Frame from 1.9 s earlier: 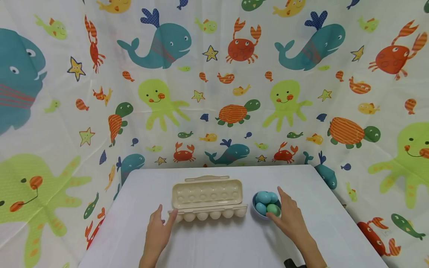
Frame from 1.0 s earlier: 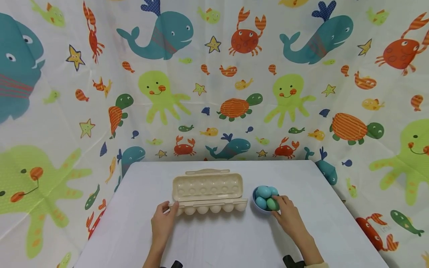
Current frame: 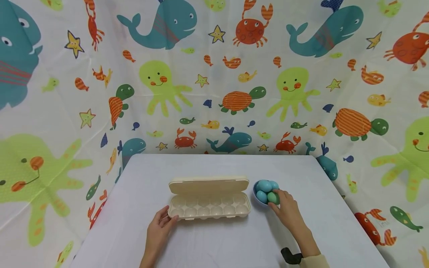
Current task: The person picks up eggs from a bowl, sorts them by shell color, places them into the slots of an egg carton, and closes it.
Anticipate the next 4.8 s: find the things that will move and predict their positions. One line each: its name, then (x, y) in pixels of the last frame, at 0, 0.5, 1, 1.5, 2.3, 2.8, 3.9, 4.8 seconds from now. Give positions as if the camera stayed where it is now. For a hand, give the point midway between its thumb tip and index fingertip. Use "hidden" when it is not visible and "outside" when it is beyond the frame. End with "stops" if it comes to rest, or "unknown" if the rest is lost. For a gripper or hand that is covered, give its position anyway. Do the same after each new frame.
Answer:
right hand: (270, 199) (264, 195) (244, 192) (241, 180) (238, 168) (239, 169) (253, 175) (257, 186)

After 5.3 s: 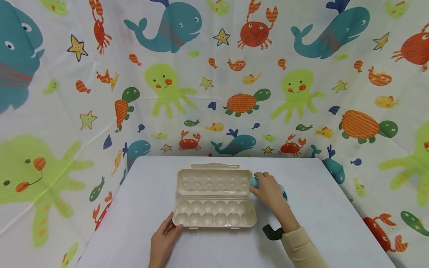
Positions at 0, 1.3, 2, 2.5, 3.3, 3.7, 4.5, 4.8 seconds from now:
blue egg: (255, 182) (184, 206) stops
right hand: (250, 181) (179, 205) (178, 207) (184, 204) (231, 184) (262, 187) (275, 202) (276, 202)

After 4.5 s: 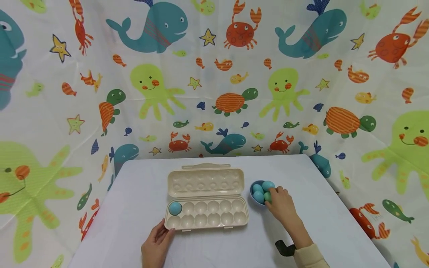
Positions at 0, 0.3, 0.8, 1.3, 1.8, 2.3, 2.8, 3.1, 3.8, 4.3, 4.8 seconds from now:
green egg: (268, 197) (268, 196) (265, 191) (235, 188) (200, 198) (178, 215) (172, 219) stops
right hand: (265, 199) (266, 199) (263, 191) (230, 188) (195, 199) (173, 216) (167, 221) (168, 221) (168, 221) (175, 213) (194, 199)

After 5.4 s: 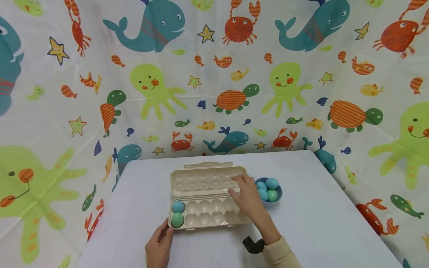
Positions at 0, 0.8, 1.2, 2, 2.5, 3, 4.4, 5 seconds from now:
blue egg: (271, 183) (269, 183) (268, 183) (268, 183) (270, 178) (256, 176) (192, 202) (190, 206)
right hand: (227, 185) (263, 181) (264, 184) (264, 184) (267, 179) (251, 175) (185, 204) (184, 207)

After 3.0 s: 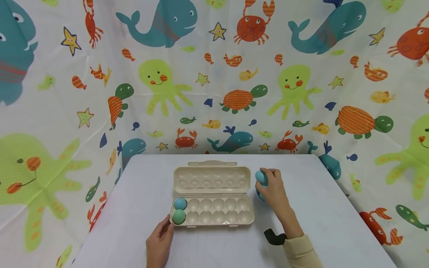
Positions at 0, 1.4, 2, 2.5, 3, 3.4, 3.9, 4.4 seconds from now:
blue egg: (261, 177) (196, 200) (193, 203) stops
right hand: (256, 176) (189, 201) (187, 204) (190, 203) (198, 199) (208, 194) (229, 188) (252, 188)

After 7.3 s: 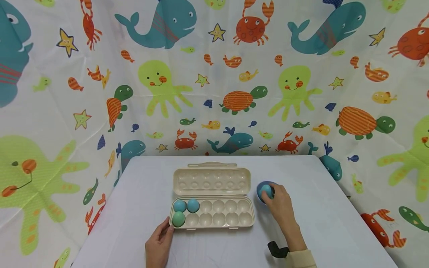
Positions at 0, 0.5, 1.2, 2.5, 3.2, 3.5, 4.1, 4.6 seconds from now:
blue egg: (267, 191) (252, 190) (220, 195) (205, 205) stops
right hand: (264, 190) (248, 188) (216, 195) (200, 205) (206, 200) (212, 196) (230, 191) (240, 188)

